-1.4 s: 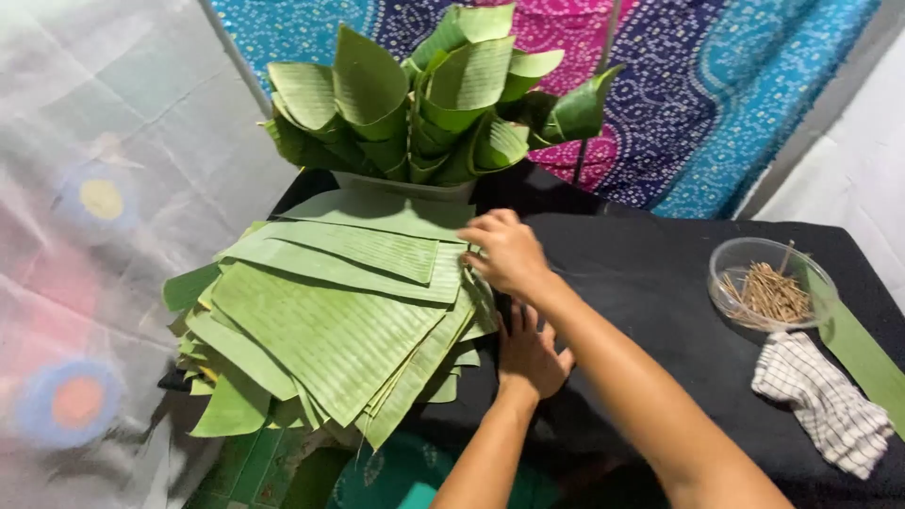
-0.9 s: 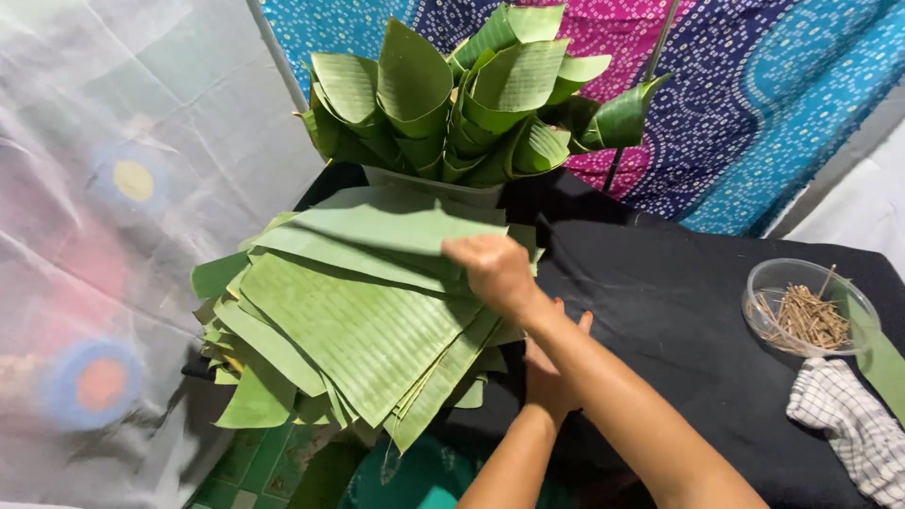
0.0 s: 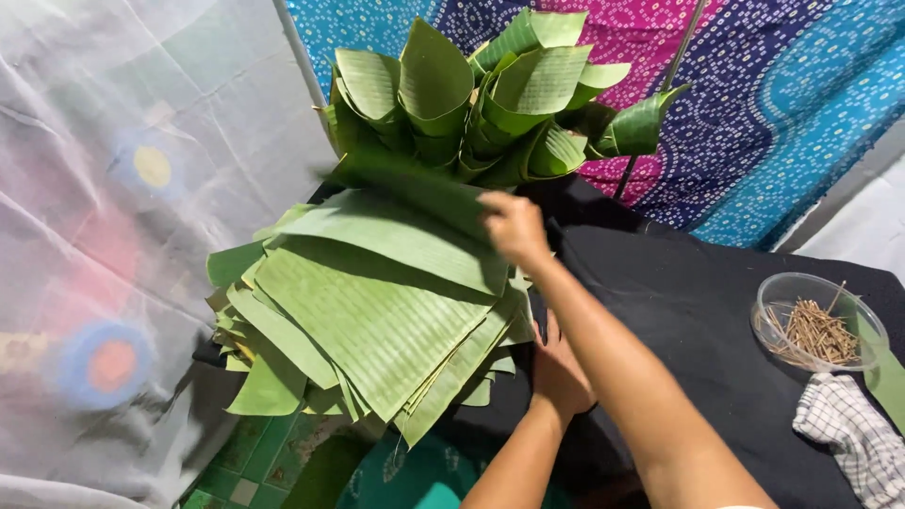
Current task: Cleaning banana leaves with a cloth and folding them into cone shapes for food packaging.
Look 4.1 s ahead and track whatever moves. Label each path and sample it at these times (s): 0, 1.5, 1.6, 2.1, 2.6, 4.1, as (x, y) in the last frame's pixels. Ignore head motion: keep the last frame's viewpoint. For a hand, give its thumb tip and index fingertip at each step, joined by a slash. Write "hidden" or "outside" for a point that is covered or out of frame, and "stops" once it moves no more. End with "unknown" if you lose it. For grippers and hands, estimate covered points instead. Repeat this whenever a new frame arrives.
pale tapered banana leaf sheet: (403, 238) (416, 210) (403, 180) (423, 131) (468, 272) (411, 236)
left hand: (609, 364)/(592, 319) (608, 363)/(591, 334) (615, 361)/(593, 320) (624, 371)/(602, 326) (574, 360)/(579, 340) (328, 351)/(323, 350)
right hand: (491, 221)/(476, 201) (480, 225)/(465, 211) (494, 202)/(479, 181) (590, 149)/(568, 106) (554, 339)/(513, 326) (464, 322)/(474, 277)

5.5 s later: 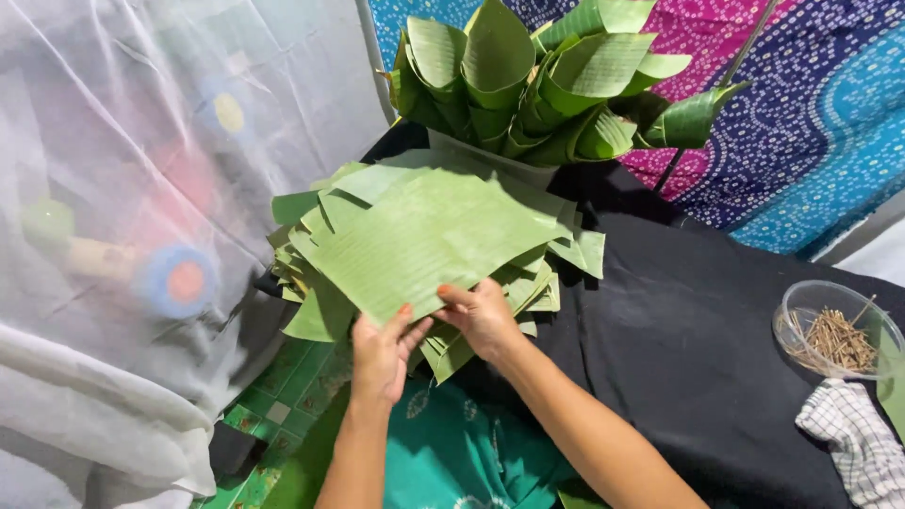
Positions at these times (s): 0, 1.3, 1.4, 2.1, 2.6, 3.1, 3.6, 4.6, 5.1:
ribbed banana leaf sheet: (427, 240) (667, 336) (666, 333) (666, 333) (666, 333) (666, 333) (666, 333) (666, 333) (675, 318)
pale tapered banana leaf sheet: (382, 181) (382, 181) (382, 181) (382, 181) (437, 182) (428, 190) stops
left hand: (408, 309)/(391, 286) (559, 341)/(554, 295) (573, 352)/(576, 307) (612, 341)/(605, 311) (597, 333)/(592, 328) (601, 333)/(597, 318) (616, 343)/(611, 312) (593, 326)/(580, 278) (605, 287)/(606, 272)
right hand: (437, 292)/(444, 280) (756, 406)/(788, 368) (718, 378)/(732, 351) (669, 339)/(685, 324) (505, 222)/(495, 218) (473, 245)/(466, 218) (669, 362)/(684, 336) (614, 359)/(629, 329) (718, 389)/(759, 368)

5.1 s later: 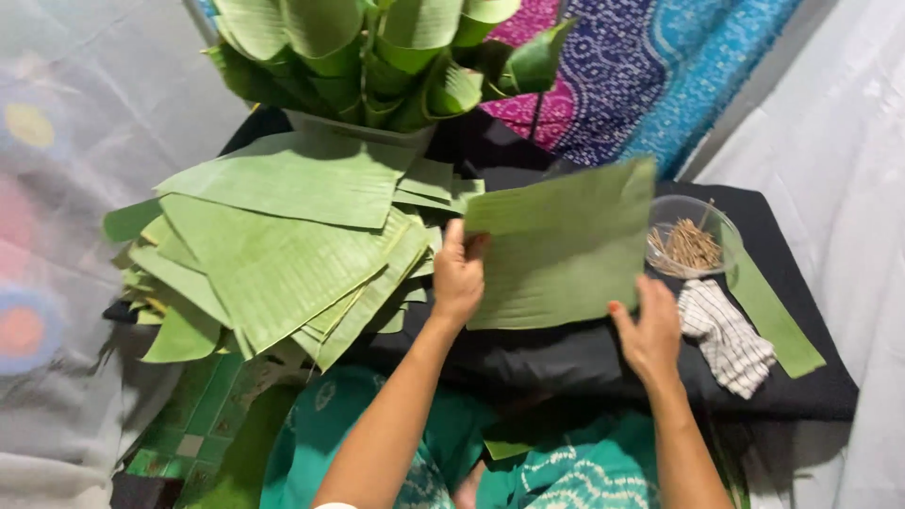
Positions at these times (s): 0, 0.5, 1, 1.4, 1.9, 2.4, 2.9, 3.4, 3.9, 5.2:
ribbed banana leaf sheet: (559, 252) (375, 178) (155, 267) (254, 216) (248, 252) (249, 273) (280, 244) (61, 138) (273, 231) (254, 252)
pale tapered banana leaf sheet: (297, 181) (297, 181) (297, 181) (311, 130) (273, 149) (280, 150) (307, 151) (344, 247) hidden hidden
bunch of banana leaf sheets: (283, 271) (283, 271) (283, 271) (283, 271) (283, 271) (283, 271) (298, 262) (160, 147) (296, 243) (255, 241)
left hand: (490, 237)/(487, 222) (252, 301)/(269, 272) (168, 293)/(144, 279) (235, 274)/(223, 266) (267, 303)/(212, 304) (216, 335)/(218, 329) (284, 278)/(289, 279) (68, 156)/(69, 152) (291, 281)/(274, 270) (379, 304)/(347, 248)
right hand: (611, 307)/(639, 279) (428, 244)/(428, 215) (349, 209)/(314, 194) (343, 172)/(345, 149) (382, 170)/(364, 166) (380, 184)/(360, 167) (382, 193)/(371, 177) (368, 198)/(341, 196) (355, 349)/(358, 323) (337, 163)/(339, 147)

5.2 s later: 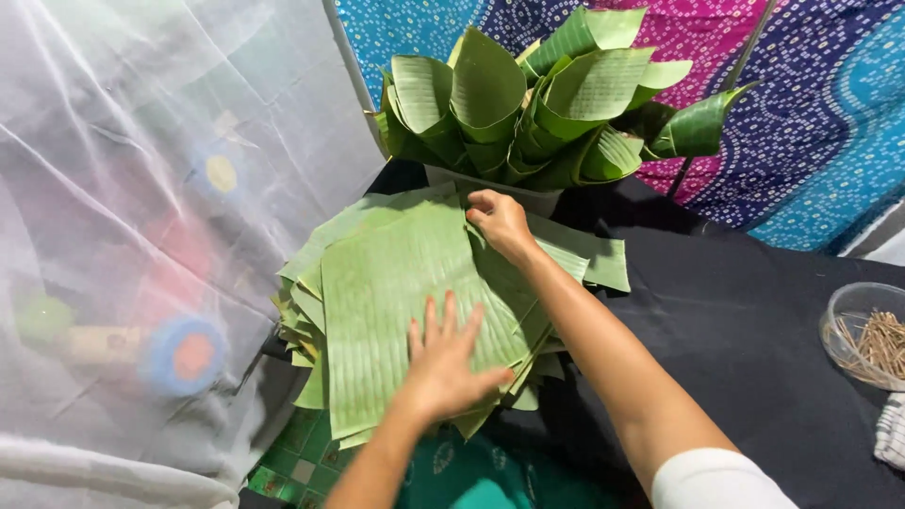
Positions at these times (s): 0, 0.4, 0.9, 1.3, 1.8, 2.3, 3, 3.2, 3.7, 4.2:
ribbed banana leaf sheet: (403, 311) (405, 312) (405, 312) (405, 312) (428, 301) (471, 312) (662, 337) (697, 355) (719, 376) (723, 375)
left hand: (514, 376)/(479, 308) (492, 397)/(487, 324) (444, 385)/(458, 345) (455, 401)/(459, 351) (415, 368)/(373, 321) (422, 392)/(363, 367) (556, 334)/(546, 304) (583, 331)/(576, 297) (594, 330)/(587, 298) (601, 333)/(609, 316)
right hand: (467, 217)/(469, 200) (458, 233)/(463, 201) (472, 254)/(459, 212) (465, 248)/(458, 204) (533, 224)/(531, 221) (590, 271)/(591, 267) (786, 359)/(793, 353) (822, 398)/(829, 394) (834, 479)/(848, 465) (878, 385)/(860, 370)

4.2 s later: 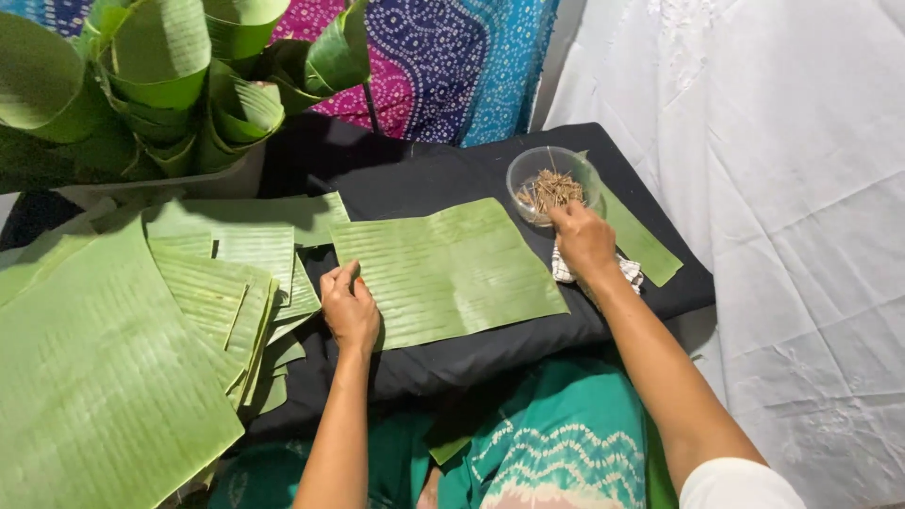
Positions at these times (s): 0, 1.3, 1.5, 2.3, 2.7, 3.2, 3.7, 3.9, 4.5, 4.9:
ribbed banana leaf sheet: (445, 274) (440, 271) (440, 276) (451, 275) (460, 291) (455, 306) (465, 294) (465, 294) (465, 294) (476, 294)
white checkered cloth: (601, 269) (601, 269) (601, 269) (601, 269) (592, 272) (475, 282) (482, 285) (480, 287) (482, 286) (440, 262)
clear plastic bowl of toothpicks: (552, 187) (598, 182) stops
left hand: (360, 283)/(360, 263) (353, 289)/(350, 251) (349, 291)/(316, 253) (396, 244)/(383, 202) (377, 261)/(375, 254) (399, 247)/(397, 247) (196, 143)/(196, 150) (363, 225)/(358, 226) (294, 170)/(271, 160) (424, 332)/(389, 289)
right hand: (563, 224)/(551, 219) (520, 257)/(524, 227) (505, 235)/(526, 202) (514, 239)/(512, 227) (573, 280)/(585, 244) (482, 261)/(467, 254) (441, 308)/(436, 274) (442, 308)/(434, 275) (444, 306)/(437, 275) (430, 276)/(421, 236)

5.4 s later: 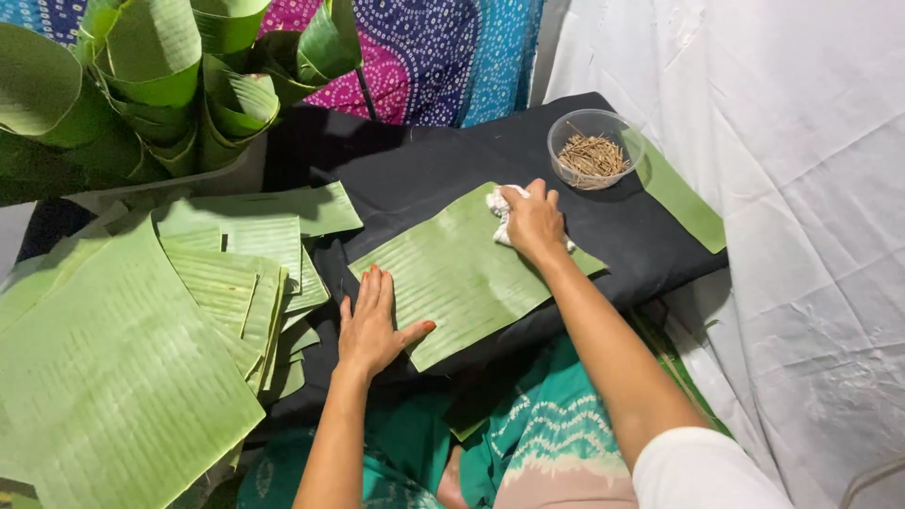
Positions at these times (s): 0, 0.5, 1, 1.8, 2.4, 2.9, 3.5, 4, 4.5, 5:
ribbed banana leaf sheet: (464, 271) (463, 270) (473, 264) (456, 236) (463, 253) (466, 255) (459, 261) (452, 264) (482, 146) (480, 260)
white checkered cloth: (516, 215) (550, 241) (468, 285) (620, 169) (419, 280) (383, 259) (441, 239) (487, 254) (596, 223) (619, 196)
left hand: (434, 320)/(386, 274) (437, 352)/(385, 273) (439, 351)/(396, 279) (364, 262)/(381, 237) (361, 264)/(368, 257) (364, 267)/(372, 260) (370, 265)/(359, 250) (364, 268)/(363, 259) (420, 248)/(443, 228) (435, 349)/(457, 342)
right hand: (513, 212)/(502, 194) (539, 227)/(561, 224) (458, 300)/(449, 266) (635, 176)/(641, 152) (427, 288)/(408, 271) (384, 258)/(369, 252) (436, 233)/(439, 222) (485, 252)/(493, 244) (613, 235)/(595, 216) (633, 208)/(616, 183)

